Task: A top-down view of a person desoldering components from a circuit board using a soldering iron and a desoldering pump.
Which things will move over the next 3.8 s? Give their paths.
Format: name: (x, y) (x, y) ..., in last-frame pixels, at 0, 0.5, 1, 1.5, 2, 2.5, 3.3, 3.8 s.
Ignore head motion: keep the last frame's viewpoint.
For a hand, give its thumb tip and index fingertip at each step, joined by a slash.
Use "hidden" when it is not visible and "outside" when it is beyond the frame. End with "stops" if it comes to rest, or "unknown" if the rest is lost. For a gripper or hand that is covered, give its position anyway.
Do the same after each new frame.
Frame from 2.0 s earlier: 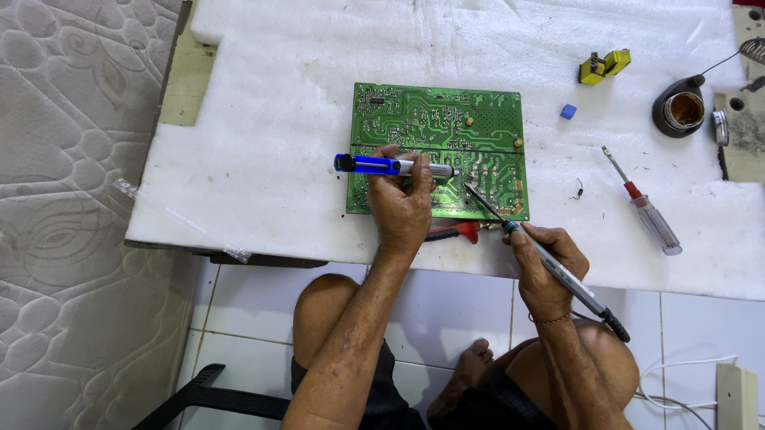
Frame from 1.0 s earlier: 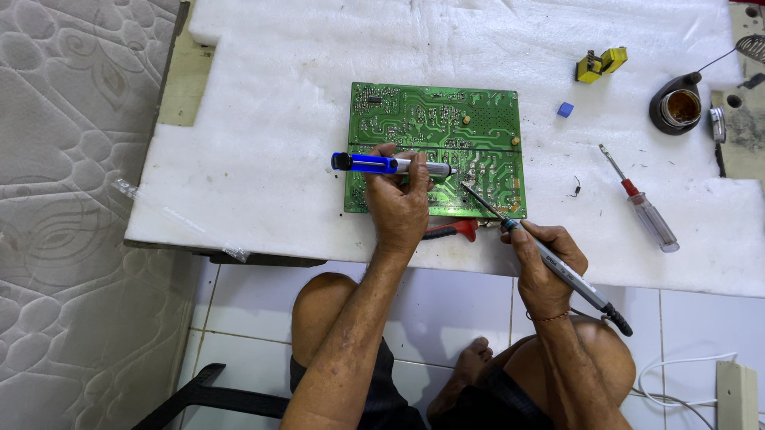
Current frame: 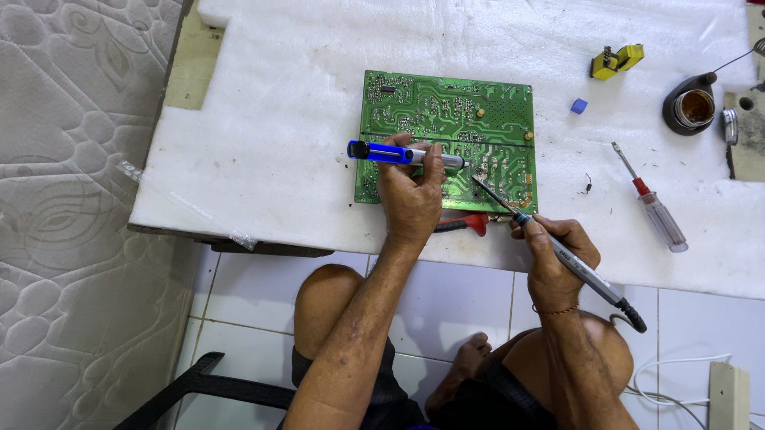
grey soldering iron: (558, 251) (544, 262) (523, 271) (509, 278) (522, 269) (535, 267) (562, 246) (608, 232)
right hand: (529, 220)/(532, 221) (515, 233)/(528, 232) (495, 244)/(509, 240) (485, 245)/(493, 240) (499, 237)/(507, 237) (508, 238)/(514, 238) (539, 221)/(540, 224) (600, 207)/(588, 214)

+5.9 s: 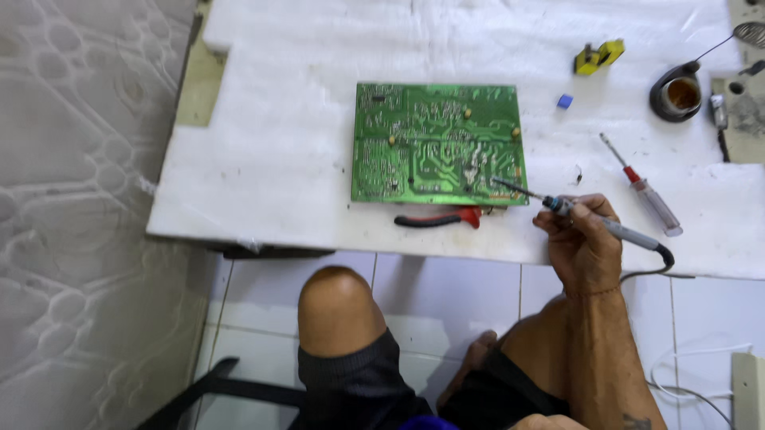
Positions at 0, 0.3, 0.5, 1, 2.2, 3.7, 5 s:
blue and silver desoldering pump: hidden hidden (433, 287) (381, 142) (395, 152) stops
grey soldering iron: (588, 219) (586, 215) (582, 215) (582, 199) (566, 208) (565, 208) (556, 221)
right hand: (578, 209)/(576, 205) (572, 210)/(581, 205) (573, 212)/(577, 205) (564, 192)/(576, 199) (549, 198)/(562, 203) (549, 200)/(561, 203) (538, 213)/(549, 215)

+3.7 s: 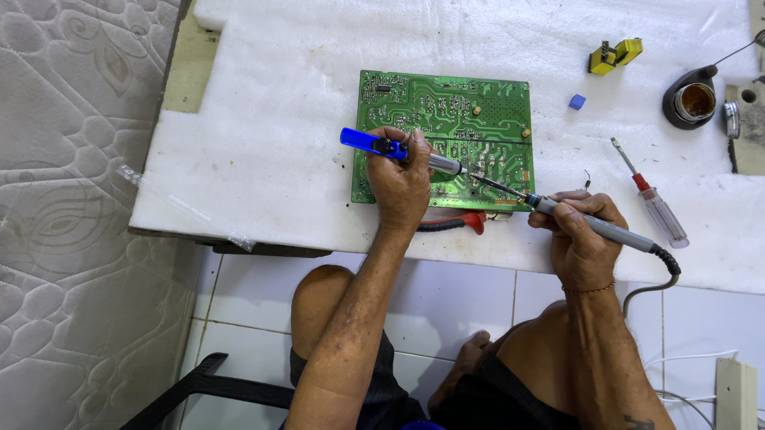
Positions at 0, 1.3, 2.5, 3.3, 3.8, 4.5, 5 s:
grey soldering iron: (576, 219) (566, 232) (520, 269) (521, 271) (528, 266) (550, 254) (543, 256)
right hand: (559, 209)/(572, 213) (548, 222)/(559, 225) (500, 248)/(510, 254) (500, 250)/(512, 256) (507, 245)/(521, 250) (529, 236)/(539, 240) (520, 238)/(534, 243)

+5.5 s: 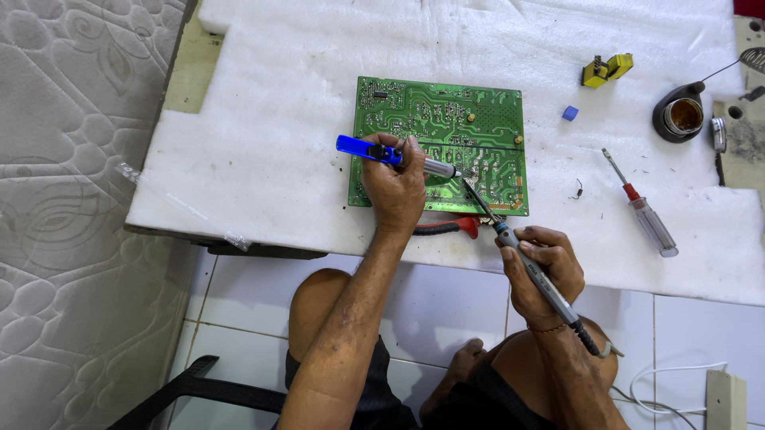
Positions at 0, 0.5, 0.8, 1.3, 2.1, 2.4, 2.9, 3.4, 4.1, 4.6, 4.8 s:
grey soldering iron: (528, 265) (531, 269) (526, 268) (525, 269) (528, 267) (521, 270) (538, 256) (527, 267) (547, 251) (565, 236) (575, 212)
right hand: (510, 246)/(522, 249) (508, 245)/(522, 252) (506, 245)/(518, 251) (506, 244)/(517, 249) (509, 243)/(520, 248) (499, 249)/(510, 254) (515, 235)/(523, 241) (506, 243)/(518, 249) (525, 232)/(535, 238) (539, 218)/(552, 223) (549, 198)/(562, 201)

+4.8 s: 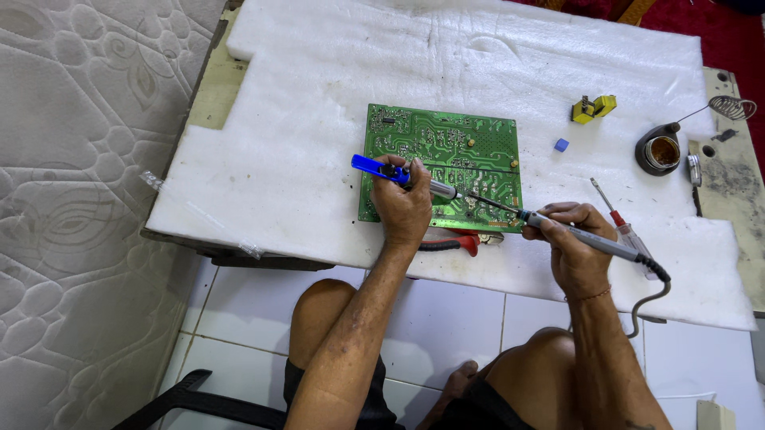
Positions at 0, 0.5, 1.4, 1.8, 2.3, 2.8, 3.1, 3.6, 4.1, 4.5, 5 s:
grey soldering iron: (569, 233) (566, 219) (563, 208) (564, 210) (563, 209) (569, 248) (546, 267) (533, 279) (516, 279) (553, 266) (569, 233)
right hand: (545, 219)/(557, 222) (546, 219)/(554, 208) (561, 195)/(564, 192) (562, 198)/(565, 196) (561, 197)/(563, 194) (554, 235)/(555, 226) (521, 250)/(529, 246) (519, 258)/(524, 259) (498, 260)/(505, 262) (531, 244)/(534, 245) (551, 215)/(550, 227)

